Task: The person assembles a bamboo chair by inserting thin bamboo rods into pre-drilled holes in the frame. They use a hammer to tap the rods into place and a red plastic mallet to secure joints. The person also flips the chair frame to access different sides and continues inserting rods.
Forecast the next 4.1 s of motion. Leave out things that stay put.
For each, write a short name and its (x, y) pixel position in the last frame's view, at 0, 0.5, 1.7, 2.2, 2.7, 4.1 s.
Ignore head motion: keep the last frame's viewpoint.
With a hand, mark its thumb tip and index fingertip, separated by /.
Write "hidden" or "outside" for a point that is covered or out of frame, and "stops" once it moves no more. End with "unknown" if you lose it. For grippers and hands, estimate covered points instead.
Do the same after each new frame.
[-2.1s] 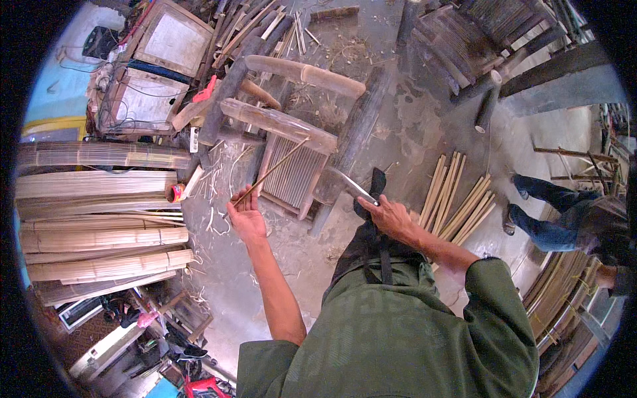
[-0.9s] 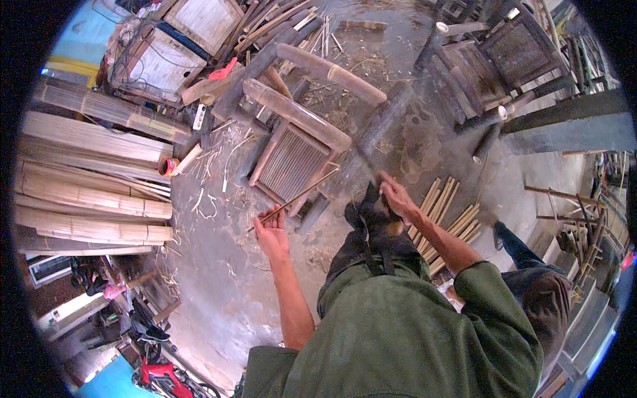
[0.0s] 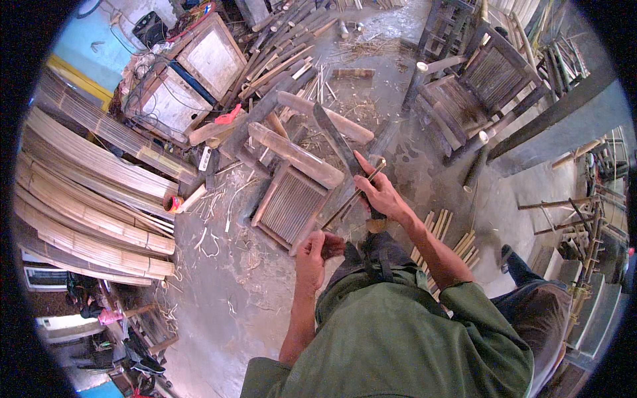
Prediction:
thin bamboo rod: (351, 198) (323, 200) (367, 182) (369, 176) (378, 167) (340, 129)
machete with dark handle: (342, 149) (365, 117) (333, 169) (333, 155) (335, 134) (458, 167)
left hand: (318, 230)/(332, 229) (325, 196)/(327, 188) (365, 175)/(367, 166) (370, 172)/(369, 160) (378, 170)/(381, 160) (358, 130)/(356, 128)
right hand: (359, 178)/(360, 153) (385, 164)/(383, 135) (373, 157)/(370, 155) (378, 144)/(374, 141) (381, 131)/(375, 123) (469, 198)/(472, 182)

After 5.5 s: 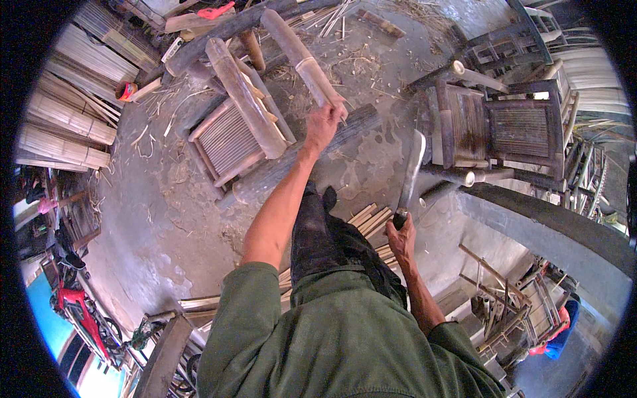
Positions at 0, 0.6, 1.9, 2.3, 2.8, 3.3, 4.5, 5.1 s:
thin bamboo rod: (336, 111) (377, 114) (368, 115) (369, 113) (374, 113) (370, 110) (366, 112) (371, 111)
machete with dark handle: (411, 177) (465, 154) (535, 176) (551, 175) (449, 157) (409, 121) (406, 125) (460, 80)
left hand: (342, 111)/(343, 103) (404, 105)/(396, 106) (396, 99)/(384, 110) (396, 99)/(387, 103) (400, 98)/(390, 106) (395, 100)/(384, 106) stops
right hand: (388, 218)/(394, 215) (450, 180)/(458, 174) (486, 167)/(487, 166) (478, 159)/(479, 160) (417, 184)/(423, 171) (414, 175)/(421, 167) (409, 178)/(417, 169) (442, 161)/(446, 152)

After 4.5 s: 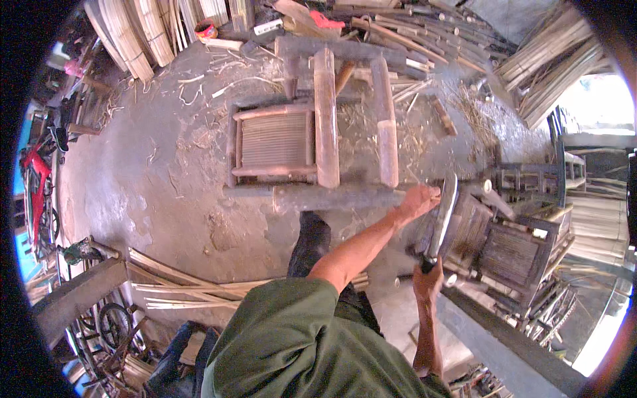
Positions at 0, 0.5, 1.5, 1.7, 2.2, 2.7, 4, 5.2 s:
thin bamboo rod: (416, 194) (419, 195) (417, 195) (419, 195) (415, 193) (416, 198) (416, 190) (404, 176)
machete with dark handle: (442, 221) (499, 207) (504, 277) (457, 212) (484, 244) (441, 228) (408, 184) (407, 228)
left hand: (443, 197)/(432, 197) (442, 197)/(430, 197) (442, 199)/(430, 199) (439, 195)/(428, 194) (438, 198)/(427, 199) (438, 204)/(427, 203) (416, 191)/(415, 188) (407, 168)/(407, 165)
right hand: (424, 263)/(433, 258) (456, 260)/(462, 255) (484, 258)/(488, 255) (430, 258)/(437, 255) (468, 251)/(472, 252) (419, 253)/(429, 249) (386, 203)/(385, 205) (388, 239)/(402, 235)

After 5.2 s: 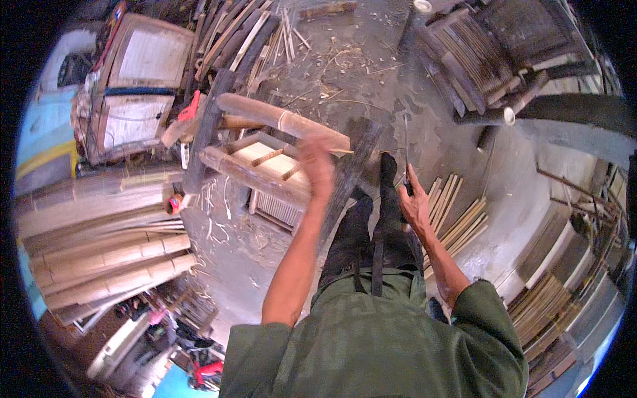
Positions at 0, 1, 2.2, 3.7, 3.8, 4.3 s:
machete with dark handle: (407, 154) (339, 158) (491, 71) hidden hidden hidden
unfinished bamboo chair frame: (274, 171) (274, 171) (282, 161) (277, 165) (277, 165) (273, 174)
left hand: (324, 145)/(323, 140) (356, 239)/(351, 237) (363, 169)/(329, 167) (374, 147)/(376, 153) (345, 137)/(350, 141) (317, 115)/(317, 120)
right hand: (402, 184)/(411, 164) (347, 196)/(350, 172) (478, 89)/(494, 79) (465, 58)/(462, 65) (453, 43)/(453, 49) (336, 25)/(343, 28)

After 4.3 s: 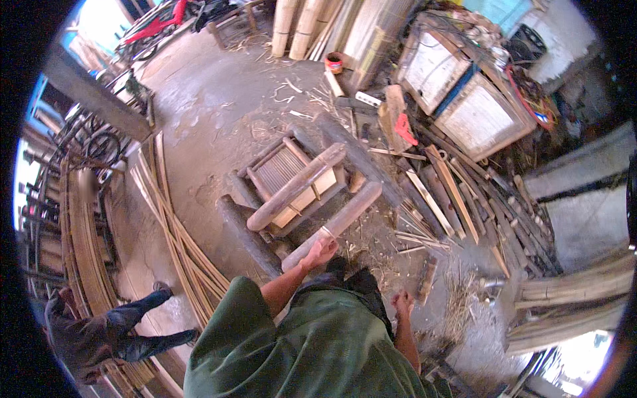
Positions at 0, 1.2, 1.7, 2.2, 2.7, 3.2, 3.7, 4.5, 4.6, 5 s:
unfinished bamboo chair frame: (302, 194) (297, 185) (288, 151) (292, 154) (273, 195) (270, 198) (265, 214) (274, 216) (283, 213) (308, 189)
left hand: (333, 247)/(330, 244) (367, 190)/(354, 188) (280, 151)/(267, 158) (267, 206)/(260, 218) (247, 278)/(252, 279) (228, 195)/(220, 199) (227, 217)/(229, 216) (238, 201)/(238, 204) (245, 192)/(244, 195) (281, 150)/(276, 159)
right hand: (402, 290)/(398, 293) (397, 188)/(387, 196) (331, 185)/(332, 198) (329, 211)/(332, 212) (350, 165)/(353, 139) (348, 186)/(348, 161) (335, 204)/(335, 176) (351, 218)/(358, 187) (357, 221)/(367, 192) (382, 212)/(398, 189)

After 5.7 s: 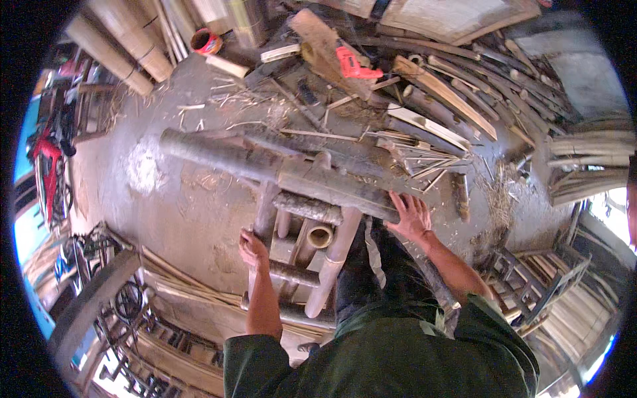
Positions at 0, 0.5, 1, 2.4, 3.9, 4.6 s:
unfinished bamboo chair frame: (294, 221) (297, 199) (304, 195) (310, 226) (292, 224) (293, 227)
wooden club mallet: (395, 156) (395, 156) (387, 150) (313, 117) (237, 327) (243, 310)
left hand: (242, 231)/(245, 232) (306, 264)/(280, 259) (337, 260)/(313, 259) (363, 239)/(341, 236) (290, 288)/(284, 302) (291, 290)/(283, 304)
right hand: (389, 224)/(393, 190) (412, 170)/(403, 174) (394, 167)/(403, 156) (335, 145)/(332, 123) (231, 330)/(229, 336) (235, 317)/(233, 318)

